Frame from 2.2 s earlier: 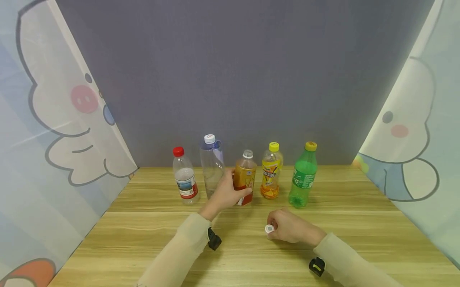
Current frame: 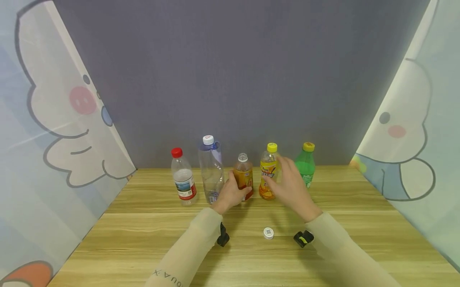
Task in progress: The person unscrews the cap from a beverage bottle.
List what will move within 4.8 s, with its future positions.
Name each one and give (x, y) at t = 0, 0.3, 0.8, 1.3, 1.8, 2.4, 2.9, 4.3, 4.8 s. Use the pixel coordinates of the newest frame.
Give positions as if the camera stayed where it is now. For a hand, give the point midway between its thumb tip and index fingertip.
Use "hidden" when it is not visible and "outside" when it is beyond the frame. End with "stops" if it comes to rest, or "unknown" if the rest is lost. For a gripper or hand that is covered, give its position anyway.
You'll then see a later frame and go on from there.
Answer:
yellow label iced tea bottle: (269, 172) (269, 172) (269, 173) (269, 173) (268, 176) (264, 180) (257, 187) (244, 193) (240, 198)
yellow bottle cap: (272, 147) (272, 147) (272, 147) (272, 148) (271, 149) (274, 152) (272, 158) (266, 170) (267, 179)
left hand: (243, 181) (242, 181) (242, 182) (241, 187) (243, 196) (257, 197) (256, 193) (240, 204) (235, 208)
right hand: (271, 167) (271, 161) (273, 156) (272, 156) (268, 159) (267, 166) (263, 173) (261, 178) (269, 182)

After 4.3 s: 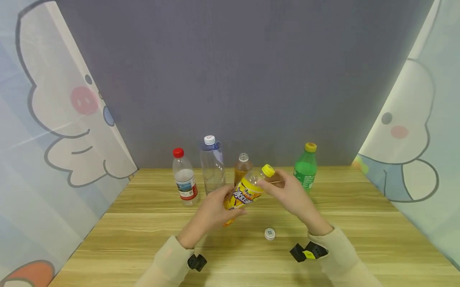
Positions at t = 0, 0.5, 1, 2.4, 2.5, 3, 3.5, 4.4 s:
yellow label iced tea bottle: (245, 194) (242, 198) (241, 200) (238, 201) stops
yellow bottle cap: (268, 171) (269, 179) (270, 183) stops
left hand: (242, 204) (236, 208) (234, 207) (232, 208) (232, 209) stops
right hand: (263, 179) (271, 183) (275, 187) (271, 193) (271, 194) (266, 196) (270, 193) (265, 194)

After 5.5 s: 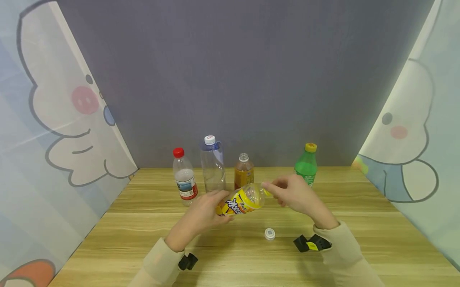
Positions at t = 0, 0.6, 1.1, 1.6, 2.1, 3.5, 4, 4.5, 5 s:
right hand: (267, 193) (265, 194) (268, 192) (265, 193) (264, 191) (265, 189) stops

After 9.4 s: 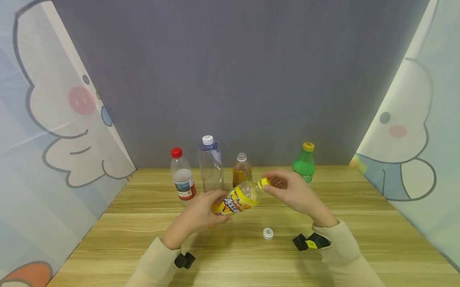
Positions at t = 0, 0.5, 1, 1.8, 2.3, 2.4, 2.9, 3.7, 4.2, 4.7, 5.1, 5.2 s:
yellow label iced tea bottle: (232, 203) (233, 195) (240, 182) (256, 174) (265, 172) (266, 172) (269, 171) stops
yellow bottle cap: (264, 183) (271, 181) (273, 193) (279, 212) (281, 222) (281, 226) (284, 233) (287, 237) stops
left hand: (228, 212) (231, 206) (242, 194) (262, 184) (269, 181) stops
right hand: (263, 185) (269, 185) (273, 199) (280, 220) (281, 232) (282, 235) (286, 246) (287, 233) (304, 186) (311, 160) (306, 161) (307, 161)

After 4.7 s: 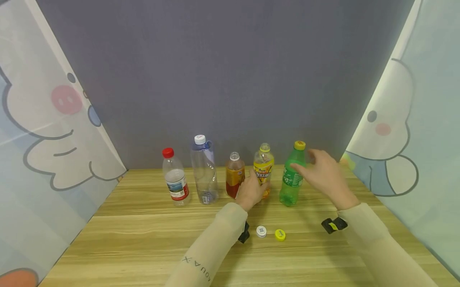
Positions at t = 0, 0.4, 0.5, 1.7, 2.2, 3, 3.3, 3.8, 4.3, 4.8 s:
green soda bottle: (293, 174) (293, 174) (294, 174) (274, 180) (262, 184) (241, 195) (236, 198) (235, 202) stops
left hand: (264, 180) (264, 179) (264, 180) (272, 188) (263, 193) (240, 204) (234, 207) (232, 210) (230, 210) (231, 214)
right hand: (303, 159) (298, 159) (299, 159) (284, 167) (273, 171) (266, 178) (271, 178) (270, 184) (269, 186) (270, 189)

